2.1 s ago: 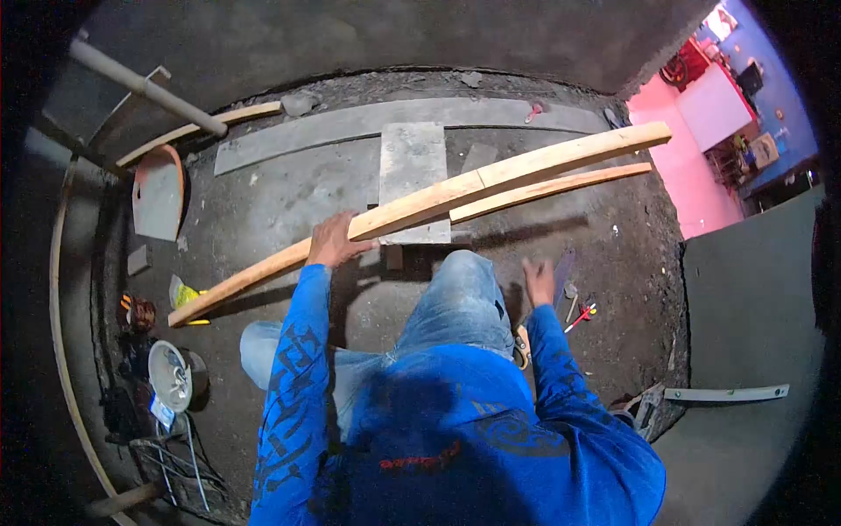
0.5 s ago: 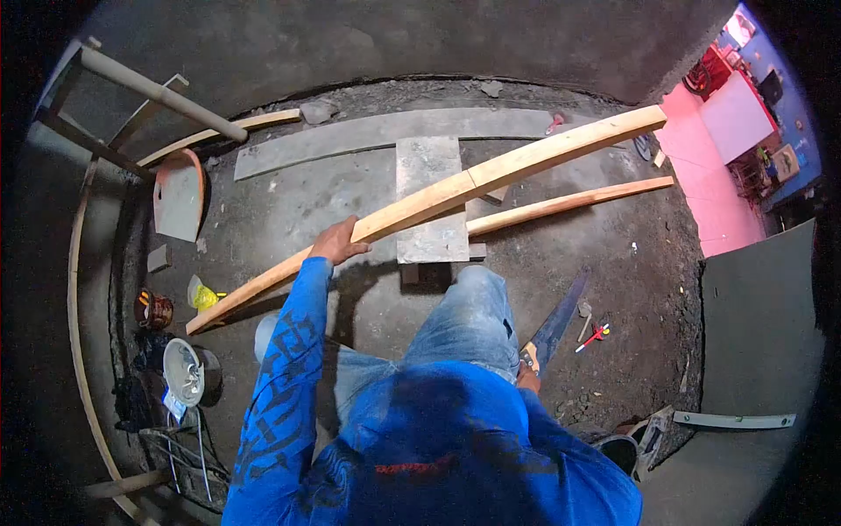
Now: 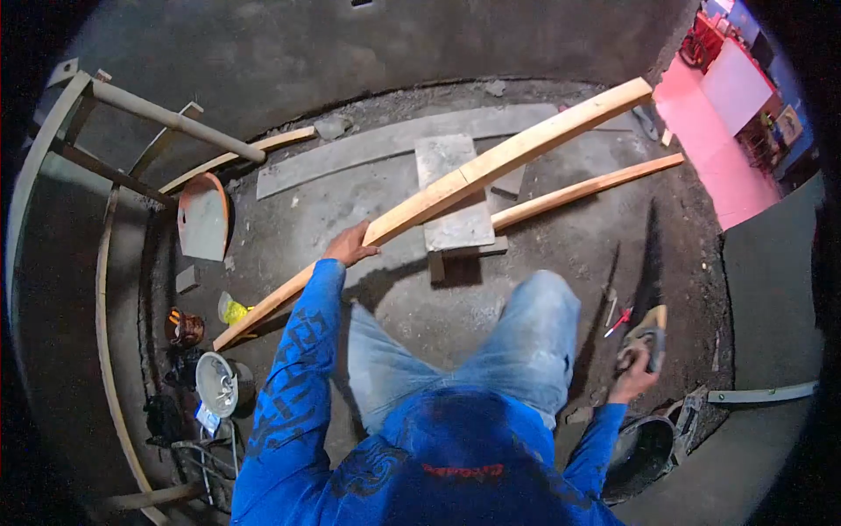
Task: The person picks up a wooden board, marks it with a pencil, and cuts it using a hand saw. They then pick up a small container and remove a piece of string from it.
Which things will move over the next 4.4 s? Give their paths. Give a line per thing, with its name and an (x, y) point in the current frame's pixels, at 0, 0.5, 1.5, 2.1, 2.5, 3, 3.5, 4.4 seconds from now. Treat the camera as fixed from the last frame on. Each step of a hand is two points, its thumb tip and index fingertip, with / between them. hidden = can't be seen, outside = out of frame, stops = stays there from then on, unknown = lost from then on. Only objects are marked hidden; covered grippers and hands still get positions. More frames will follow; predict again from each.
long wooden board: (414, 210) (392, 217) (374, 256) (365, 256) (294, 293) stops
hand saw: (650, 289) (575, 222) (510, 140) (392, 161) (235, 248) (274, 243) (239, 298) (239, 298)
small brown tin can: (184, 327) (184, 327) (184, 327) (184, 327) (184, 327) (184, 327) (184, 327) (199, 293)
left hand: (380, 251)/(369, 231) (365, 251)/(354, 233) (408, 214)/(397, 201) (366, 222)/(363, 204) (253, 400)/(252, 400) (264, 414)/(255, 422) (259, 411)/(254, 423) (265, 407)/(255, 421)
right hand: (639, 346)/(645, 340) (598, 309)/(605, 303) (550, 229)/(567, 210) (436, 216)/(452, 190) (290, 234)/(284, 216) (327, 239)/(322, 236) (205, 310)/(196, 302) (215, 293)/(206, 289)

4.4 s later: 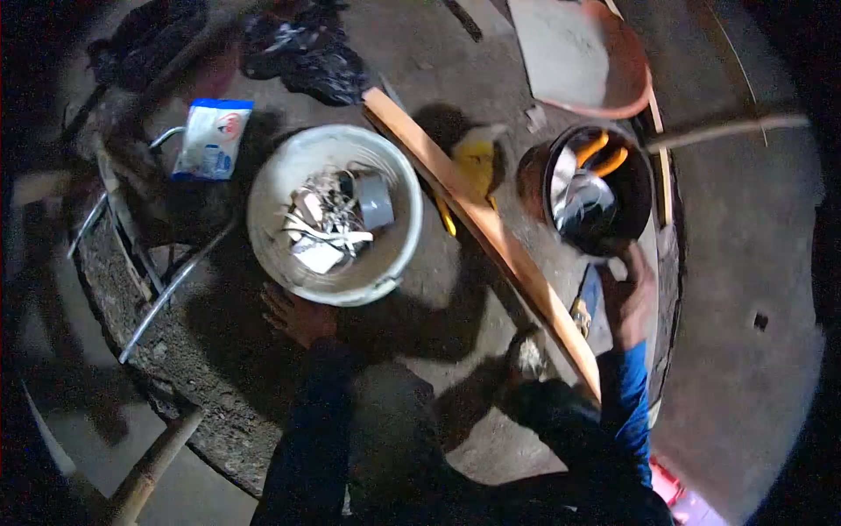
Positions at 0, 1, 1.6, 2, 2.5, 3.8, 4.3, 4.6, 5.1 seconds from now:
small brown tin can: (589, 188) (462, 316) stops
gray spool of string: (587, 204) (459, 327) (531, 357) (482, 352) hidden (483, 359) stops
thin metal nail: hidden hidden hidden hidden hidden hidden (505, 356) (524, 358) (546, 350)
right hand: (603, 261)/(611, 237) (477, 327)/(473, 302) (537, 367)/(554, 346) (492, 358)/(504, 349) (452, 314)/(454, 310) (482, 329)/(479, 314) (507, 368)/(503, 351) (517, 364)/(520, 359) (537, 354)/(545, 348)

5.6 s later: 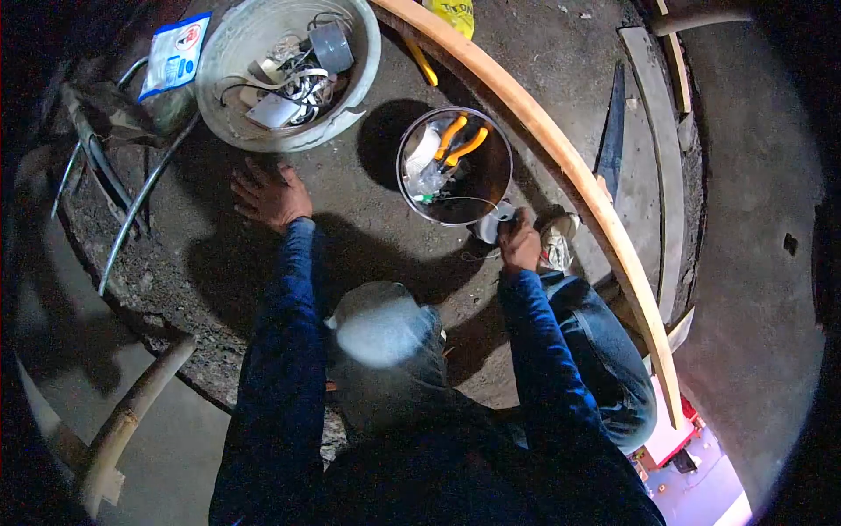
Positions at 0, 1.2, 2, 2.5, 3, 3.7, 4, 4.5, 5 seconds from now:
long wooden board: (565, 158) (565, 158) (627, 286) (617, 299) stops
thin metal nail: hidden (680, 410) (685, 422) (671, 413) (662, 387) stops
left hand: (281, 164)/(247, 159) (301, 184)/(288, 166) (667, 345)/(675, 317) (642, 366)/(650, 340) stops
right hand: (503, 225)/(523, 209) (673, 417)/(674, 410) (684, 426)/(684, 417) (665, 418)/(665, 415) (651, 396)/(657, 392) stops

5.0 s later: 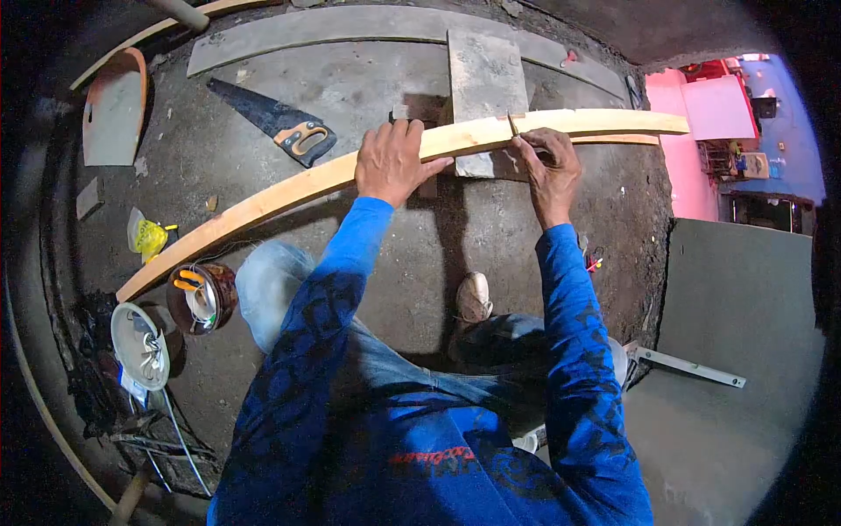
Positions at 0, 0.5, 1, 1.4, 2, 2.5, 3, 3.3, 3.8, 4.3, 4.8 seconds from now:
long wooden board: (388, 156) (385, 156) (382, 160) (382, 160) (382, 160) (382, 160) (382, 160) (382, 160) (397, 140) (390, 130) (390, 130)
hand saw: (273, 120) (273, 120) (273, 120) (274, 115) (270, 124) (276, 78) (670, 194) (686, 195) (673, 212) (572, 194) (557, 190)
thin metal nail: (513, 126) (511, 120) (511, 119) (511, 120) (468, 272) (436, 274) stops
left hand: (445, 161)/(414, 135) (443, 161)/(414, 134) (393, 118)/(372, 119) (317, 164)/(322, 137) (310, 167)/(308, 140) (308, 107)/(296, 94) (627, 233)/(650, 217) (614, 281)/(641, 249) (473, 126)/(445, 111) (464, 103)/(444, 105) (564, 192)/(565, 181)
right hand: (523, 142)/(531, 137) (520, 134)/(528, 131) (522, 134)/(530, 131) (523, 134)/(531, 129) (478, 278)/(480, 278) (488, 245)/(488, 246) (640, 222)/(639, 193) (691, 268)/(687, 264) (692, 325)/(664, 322) (573, 303)/(590, 302) (602, 355)/(637, 299)

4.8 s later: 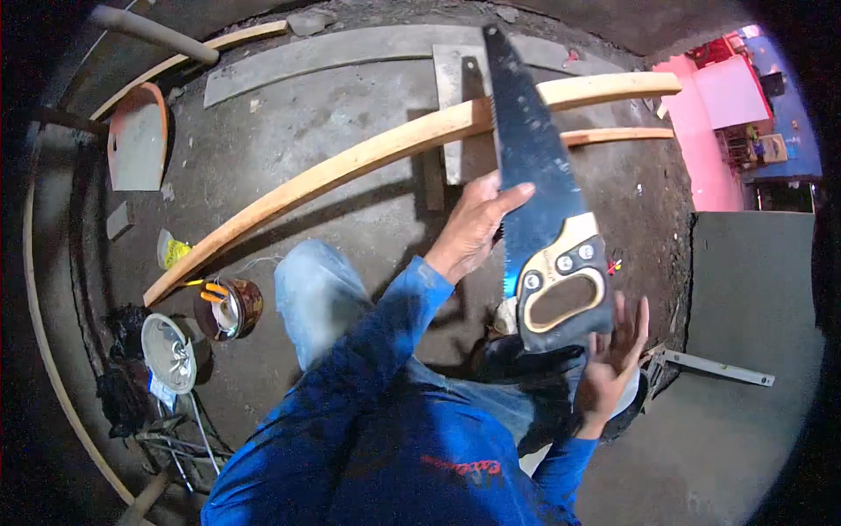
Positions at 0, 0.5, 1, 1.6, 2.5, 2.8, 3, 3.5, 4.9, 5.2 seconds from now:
hand saw: (539, 191) (559, 224) (553, 242) (543, 169) (491, 227) (474, 228) (463, 230) (459, 222) (442, 177) (488, 248)
left hand: (537, 191)/(543, 180) (445, 152)/(417, 124) (419, 156)/(389, 131) (411, 142)/(388, 119) (403, 156)/(394, 119) (425, 152)/(419, 122) (424, 156)/(417, 129) (424, 159)/(421, 129) (419, 156)/(415, 125) (419, 153)/(417, 119)
right hand: (586, 356)/(629, 296) (598, 317)/(622, 288) (588, 336)/(612, 310) (597, 245)/(609, 216) (523, 337)/(557, 299) (507, 345)/(551, 305) (503, 349)/(546, 313) (495, 346)/(541, 309) (489, 261)/(524, 231) (507, 356)/(545, 326)

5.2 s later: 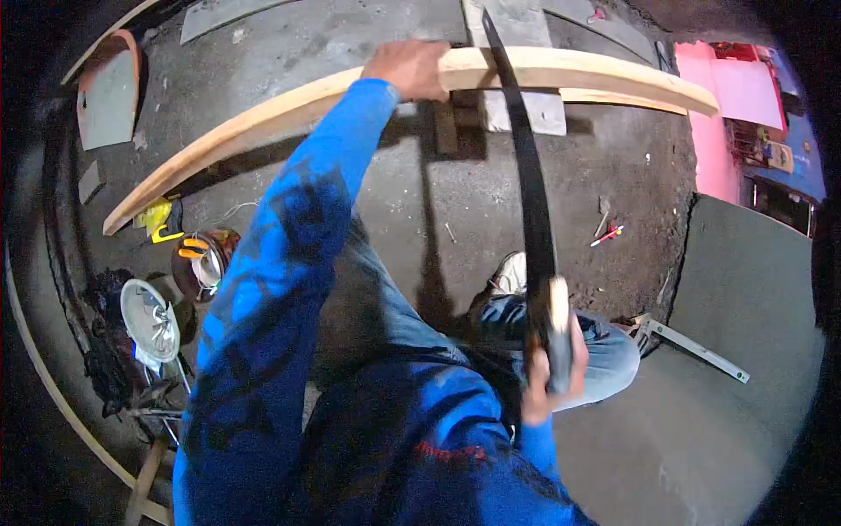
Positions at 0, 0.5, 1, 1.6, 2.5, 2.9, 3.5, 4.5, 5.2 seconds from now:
long wooden board: (374, 82) (397, 81) (409, 83) (423, 85) (427, 88) (420, 90) (416, 86) (420, 79) (402, 86)
hand saw: (536, 224) (559, 121) (627, 217) (535, 237) (529, 242) (530, 218) (533, 244) (540, 226) (538, 181)
left hand: (439, 91)/(440, 53) (442, 86)/(437, 53) (481, 101)/(472, 56) (487, 69)/(457, 70) (488, 71)/(451, 69) (488, 77)/(460, 69) (487, 72)/(455, 71) (492, 66)/(454, 65) (478, 56)/(452, 67)
right hand: (535, 338)/(574, 307) (574, 222)/(619, 195) (631, 357)/(651, 311) (517, 362)/(552, 337) (512, 370)/(545, 344) (514, 357)/(553, 333) (523, 362)/(555, 332) (539, 338)/(570, 309) (551, 282)/(577, 252)

